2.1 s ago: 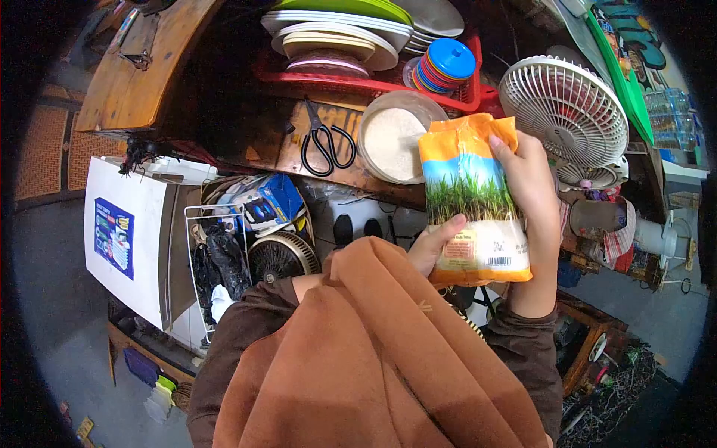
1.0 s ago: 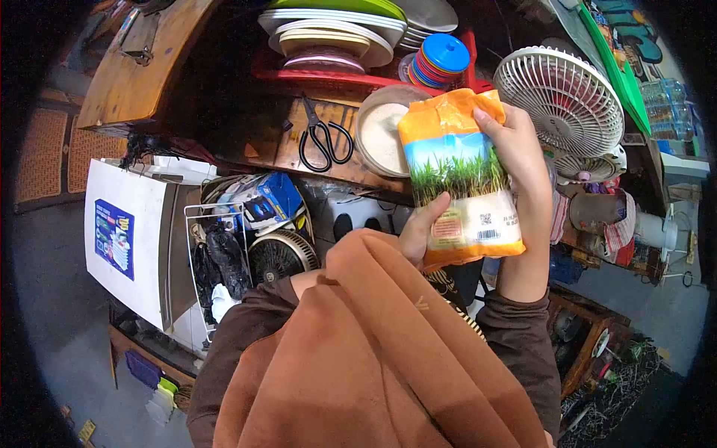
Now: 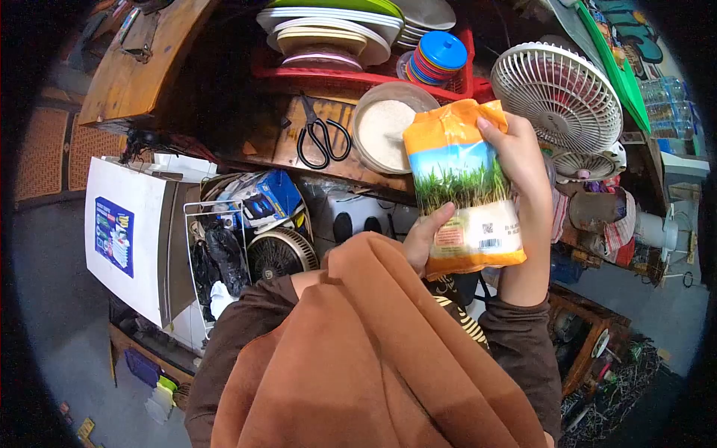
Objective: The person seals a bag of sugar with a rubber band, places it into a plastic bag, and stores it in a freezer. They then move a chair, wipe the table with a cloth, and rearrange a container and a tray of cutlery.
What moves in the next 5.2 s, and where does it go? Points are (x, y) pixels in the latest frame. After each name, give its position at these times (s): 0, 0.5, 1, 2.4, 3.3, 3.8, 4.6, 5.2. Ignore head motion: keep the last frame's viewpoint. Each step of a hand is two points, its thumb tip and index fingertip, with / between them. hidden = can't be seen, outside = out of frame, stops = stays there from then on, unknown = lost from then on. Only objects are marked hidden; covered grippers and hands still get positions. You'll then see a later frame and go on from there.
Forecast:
orange sugar bag with grass print: (464, 188) (471, 186) (446, 182) (315, 215) (300, 204) (312, 183) (387, 205) (511, 266)
round purple lid: hidden hidden hidden (469, 186) (371, 115) (446, 141) (457, 144) (457, 144)
round clear plastic sugar container: (389, 128) (389, 128) (389, 128) (389, 128) (389, 136) (434, 154) (446, 158) (446, 158)
left hand: (453, 204)/(480, 206) (457, 201)/(475, 201) (430, 216)/(425, 184) (326, 260)/(298, 229) (316, 250)/(297, 231) (329, 236)/(310, 211) (377, 239)/(366, 204) (481, 270)/(505, 234)
right hand: (480, 121)/(477, 121) (496, 127)/(490, 125) (492, 160)/(482, 150) (497, 205)/(498, 199) (368, 135)/(394, 92) (439, 156)/(469, 121) (484, 185)/(495, 145) (540, 285)/(544, 280)

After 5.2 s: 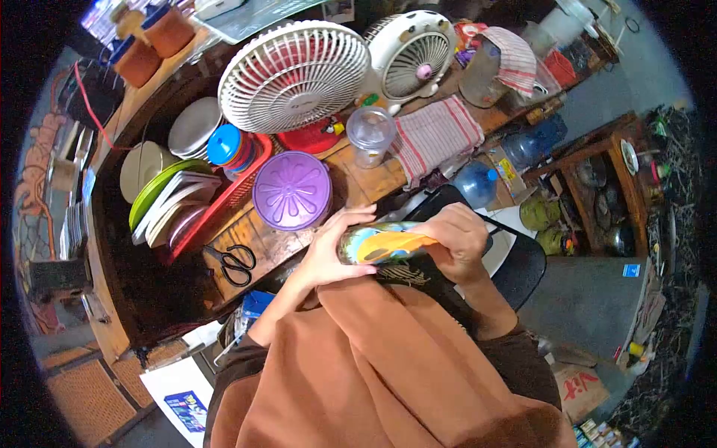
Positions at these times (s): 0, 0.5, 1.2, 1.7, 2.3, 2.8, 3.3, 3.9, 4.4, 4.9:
orange sugar bag with grass print: (381, 244) (407, 201) (397, 173) (397, 165) (392, 167) (392, 167) (389, 168) (391, 173) (389, 179) (392, 182)
left hand: (374, 264)/(369, 218) (385, 192)/(392, 187) (369, 156)/(374, 149) (364, 138)/(367, 133) (356, 138)/(367, 137) (365, 148)/(372, 130) (353, 139)/(358, 139) (384, 156)/(377, 141) (361, 160)/(373, 152) (383, 175)/(383, 153)
right hand: (411, 240)/(415, 229) (435, 193)/(436, 186) (428, 153)/(428, 145) (434, 153)/(428, 148) (432, 153)/(422, 143) (427, 152)/(419, 141) (438, 161)/(418, 150) (428, 174)/(421, 159) (421, 167)/(416, 159) (418, 173)/(415, 170)

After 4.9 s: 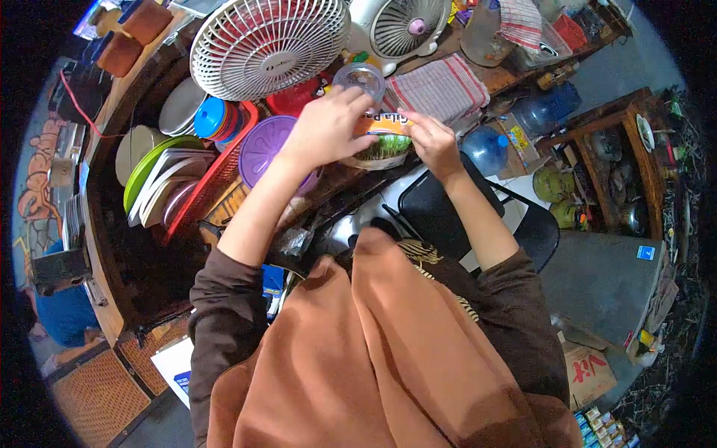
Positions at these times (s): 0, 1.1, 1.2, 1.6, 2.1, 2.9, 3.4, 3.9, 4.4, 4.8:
left hand: (370, 133)/(368, 109) (377, 113)/(369, 99) (368, 109)/(371, 96) (346, 109)/(360, 105) (348, 114)/(364, 97) (370, 108)/(370, 95) (351, 112)/(359, 103) (393, 115)/(381, 98) (391, 121)/(386, 111) (380, 117)/(382, 109)
right hand: (411, 132)/(407, 128) (429, 118)/(409, 103) (426, 115)/(411, 101) (430, 112)/(420, 110) (435, 114)/(423, 112) (414, 111)/(412, 94) (424, 116)/(411, 111) (423, 115)/(409, 115) (419, 117)/(412, 109) (400, 119)/(393, 102)

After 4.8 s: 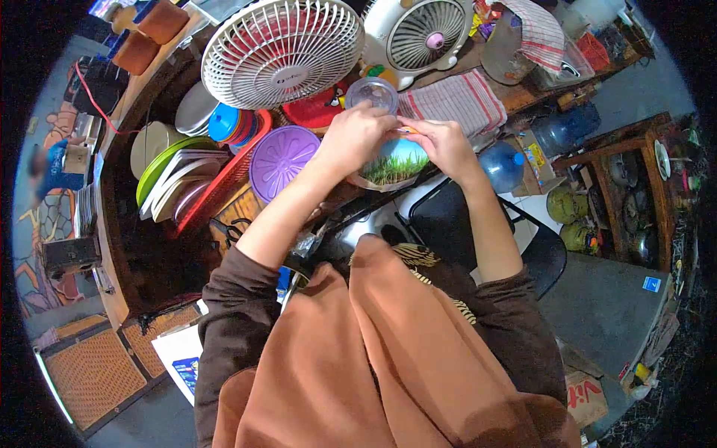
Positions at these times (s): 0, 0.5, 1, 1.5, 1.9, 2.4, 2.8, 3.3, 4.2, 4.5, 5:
orange sugar bag with grass print: (393, 161) (390, 156) (388, 158) (387, 156) (383, 158) (383, 160) (391, 161) (395, 178) (435, 282) (514, 322) (585, 362)
left hand: (389, 135)/(392, 127) (366, 133)/(371, 122) (361, 130)/(360, 120) (357, 137)/(363, 124) (365, 144)/(369, 125) (363, 147)/(363, 133) (364, 151)/(364, 140) (373, 175)/(389, 156) (433, 260)/(451, 229) (529, 297)/(533, 283) (591, 340)/(594, 339)
right hand: (410, 138)/(404, 120) (414, 132)/(403, 123) (417, 130)/(405, 127) (404, 131)/(400, 118) (398, 138)/(400, 134) (398, 147)/(400, 137) (406, 148)/(406, 137) (416, 165)/(404, 155) (466, 254)/(466, 244) (546, 311)/(547, 292) (606, 355)/(603, 348)

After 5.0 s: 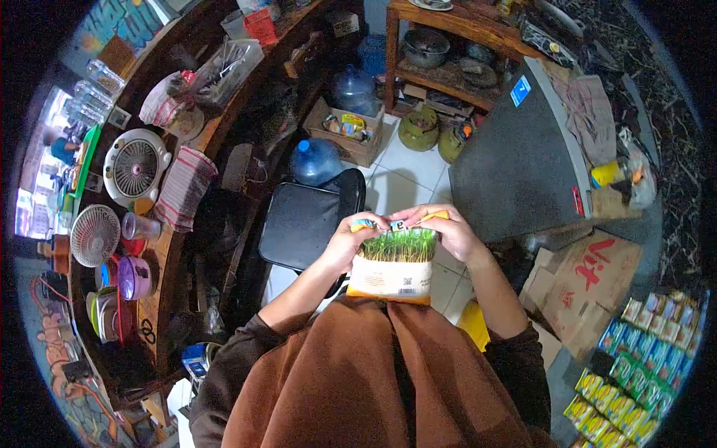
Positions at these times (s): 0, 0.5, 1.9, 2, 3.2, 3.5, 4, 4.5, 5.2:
orange sugar bag with grass print: (393, 261) (363, 146) (219, 99) (219, 98) (221, 84) (222, 82) (220, 80) (219, 80) (241, 78)
red tea box: hidden (183, 81) (183, 81) (183, 81) (200, 63) (192, 71) stops
left hand: (378, 230)/(383, 226) (343, 140)/(344, 136) (209, 106)/(204, 118) (209, 105)/(204, 117) (212, 87)/(207, 103) (211, 85)/(206, 100) (209, 82)/(206, 98) (209, 84)/(205, 99) (236, 83)/(225, 97)
right hand: (423, 225)/(405, 222) (366, 124)/(364, 110) (228, 66)/(225, 70) (223, 65)/(220, 68) (193, 59)/(197, 57) (180, 76)/(190, 77) (196, 77)/(202, 74) (195, 64)/(194, 68) (221, 64)/(210, 70)

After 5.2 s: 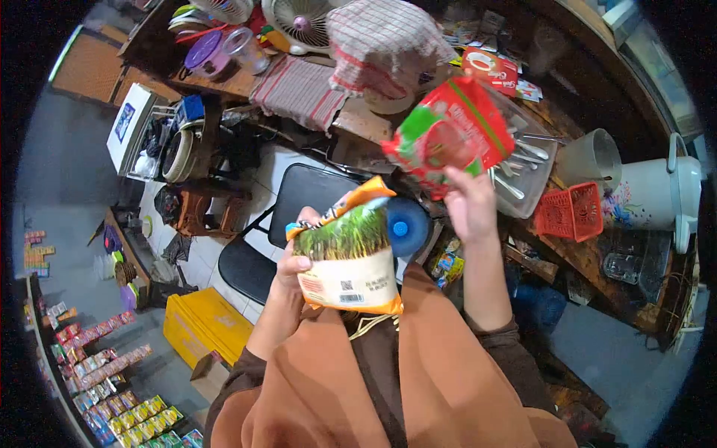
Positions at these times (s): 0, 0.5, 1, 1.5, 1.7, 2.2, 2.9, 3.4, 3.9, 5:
orange sugar bag with grass print: (347, 251) (295, 288) (257, 293) (247, 292) (246, 294) (237, 296) (236, 298) (236, 294) (230, 307) (241, 311)
red and green plastic packet: (450, 137) (297, 227) (248, 239) (242, 242) (238, 243) (231, 242) (233, 248) (234, 241) (232, 226) (228, 254)
left hand: (306, 262)/(318, 220) (270, 299)/(274, 261) (236, 302)/(239, 270) (226, 302)/(231, 271) (225, 304)/(231, 273) (216, 302)/(222, 272) (218, 304)/(222, 274) (221, 306)/(222, 276) (222, 317)/(221, 288) (227, 326)/(234, 269)
right hand: (449, 171)/(452, 140) (342, 229)/(338, 214) (276, 237)/(278, 234) (272, 242)/(267, 232) (264, 246)/(266, 235) (252, 239)/(253, 233) (264, 248)/(257, 244) (262, 245)/(264, 231) (252, 236)/(248, 230) (247, 263)/(233, 261)

